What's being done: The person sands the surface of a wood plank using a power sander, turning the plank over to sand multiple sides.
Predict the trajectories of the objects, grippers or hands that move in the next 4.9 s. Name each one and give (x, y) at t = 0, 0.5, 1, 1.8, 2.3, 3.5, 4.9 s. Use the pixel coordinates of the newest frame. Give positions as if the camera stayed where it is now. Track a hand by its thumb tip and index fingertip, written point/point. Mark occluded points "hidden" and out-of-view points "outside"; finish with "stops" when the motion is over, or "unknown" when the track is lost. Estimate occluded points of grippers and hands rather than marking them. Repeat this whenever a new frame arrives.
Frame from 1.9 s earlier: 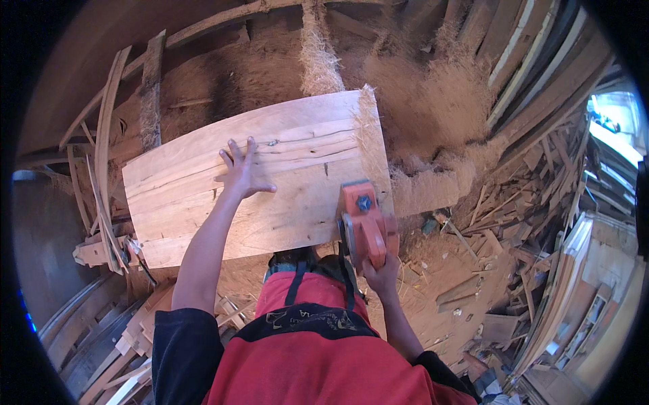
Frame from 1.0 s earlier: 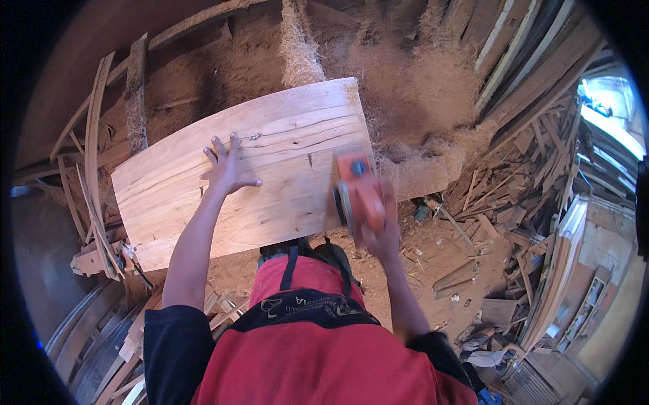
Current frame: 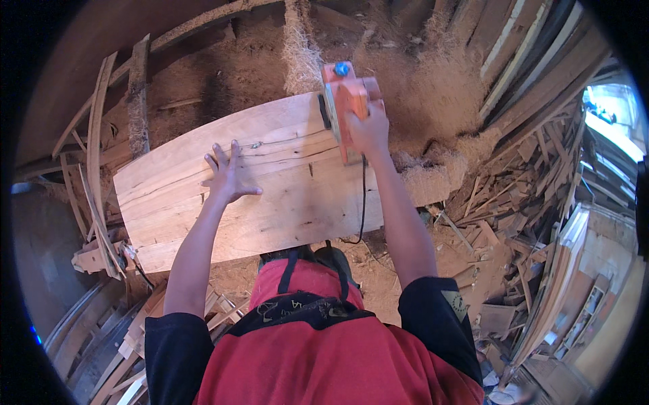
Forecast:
wide tapered wood plank with dark grain streaks: (250, 182) (250, 182) (250, 182) (250, 182) (251, 191) (214, 225) (195, 281)
orange corded power sander (planer): (350, 106) (377, 226) (359, 132) (418, 219) (369, 337) hidden (376, 304)
left hand: (259, 195)/(235, 142) (256, 198)/(230, 144) (254, 198)/(230, 146) (269, 192)/(244, 158) (362, 230)/(382, 198) (263, 260)/(250, 260) (231, 346)/(232, 339)
right hand: (348, 114)/(355, 115) (378, 261)/(383, 253) (360, 148)/(364, 150) (445, 231)/(434, 229) (386, 332)/(380, 329) (388, 292)/(385, 294) (379, 300)/(378, 302)

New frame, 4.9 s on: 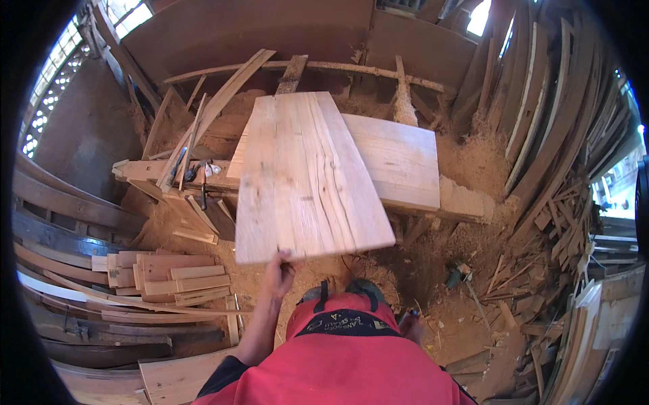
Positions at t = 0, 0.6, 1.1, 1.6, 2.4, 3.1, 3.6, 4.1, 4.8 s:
wide tapered wood plank with dark grain streaks: (304, 172) (291, 151) (294, 150) (319, 177) (326, 181) (313, 181) (311, 176) (311, 170) (305, 162)
orange corded power sander (planer): (408, 321) (392, 328) (386, 334) (409, 332) (394, 263) (398, 264) (370, 188) (345, 129) (323, 89)
left hand: (284, 250)/(289, 246) (246, 180)/(259, 178) (232, 192)/(247, 187) (317, 260)/(325, 260) (390, 275)/(408, 265) (304, 205)/(293, 168) (309, 208)/(294, 171) (313, 209)/(296, 173) (314, 211)/(297, 176)
right hand: (412, 316)/(410, 320) (394, 324)/(392, 323) (391, 330)/(390, 329) (421, 325)/(420, 325) (396, 276)/(393, 276) (398, 286)/(402, 279) (372, 204)/(377, 205) (344, 130)/(349, 134) (319, 80)/(325, 79)

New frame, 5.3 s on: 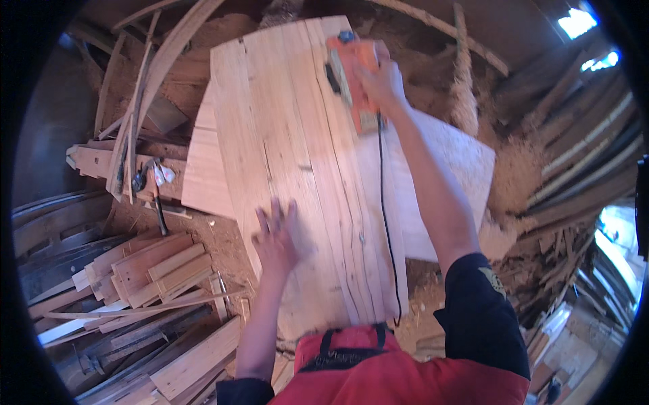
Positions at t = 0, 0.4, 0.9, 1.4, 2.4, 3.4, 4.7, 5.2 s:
wide tapered wood plank with dark grain streaks: (306, 172) (313, 198) (312, 199) (310, 197) (304, 175) (313, 201) (311, 192) (306, 187)
orange corded power sander (planer): (355, 77) (391, 316) (390, 312) (382, 248) (334, 64) (377, 268) (353, 215) (322, 114)
left hand: (305, 250)/(288, 203) (274, 205)/(256, 160) (275, 206)/(258, 161) (275, 207)/(256, 161) (284, 219)/(262, 170) (279, 206)/(260, 160) (277, 205)/(258, 159) (280, 211)/(261, 165)
right hand: (354, 68)/(369, 60) (391, 345)/(396, 334) (387, 340)/(392, 334) (380, 269)/(385, 265) (333, 51)/(341, 46) (380, 288)/(387, 273) (351, 228)/(359, 223) (323, 106)/(333, 106)

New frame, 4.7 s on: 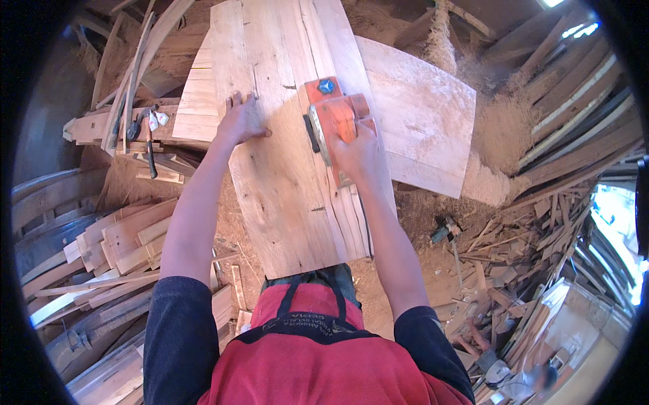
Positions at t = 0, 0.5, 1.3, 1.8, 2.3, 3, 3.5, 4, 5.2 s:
wide tapered wood plank with dark grain streaks: (299, 122) (294, 116) (282, 99) (289, 121) (305, 142) (301, 130) (303, 124) (298, 115) (304, 145)
orange corded power sander (planer): (337, 124) (310, 45) outside (339, 168) (356, 280) (329, 179) (301, 82) (283, 18) (332, 272)
left hand: (266, 134)/(250, 92) (268, 139)/(252, 97) (271, 143)/(256, 100) (253, 165)/(223, 142) (267, 237)/(270, 234) (268, 237)/(267, 233) (273, 246)/(271, 239) (278, 257)/(277, 251) (246, 220)/(264, 224)
right hand: (335, 135)/(344, 134) (310, 36)/(320, 40) outside (346, 193)/(356, 173) (354, 311)/(358, 306) (326, 194)/(333, 192) (295, 82)/(306, 85) (283, 11)/(285, 5) (332, 306)/(337, 296)

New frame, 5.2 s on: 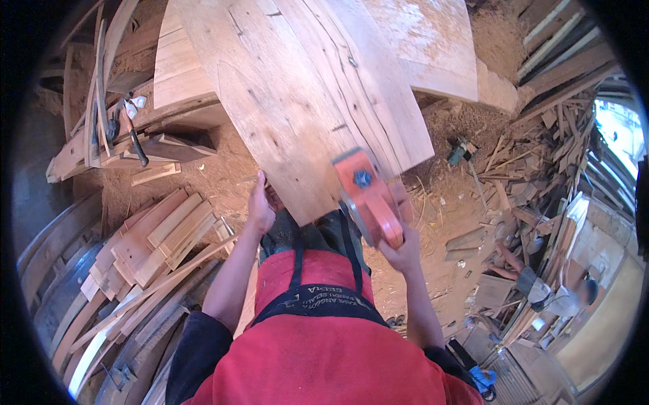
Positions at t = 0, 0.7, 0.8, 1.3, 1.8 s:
wide tapered wood plank with dark grain streaks: (302, 76) (293, 65) (296, 66) (297, 54) (291, 53)
orange corded power sander (planer): (371, 200) (343, 140) (326, 116) (264, 15) outside
left hand: (258, 173)/(279, 173) (265, 167)/(283, 172) (265, 168)/(283, 175) (270, 176)/(285, 175) (280, 193)/(291, 196)
right hand: (381, 240)/(383, 228) (348, 162)/(354, 159) (331, 135)/(340, 134) (260, 16)/(273, 20) outside

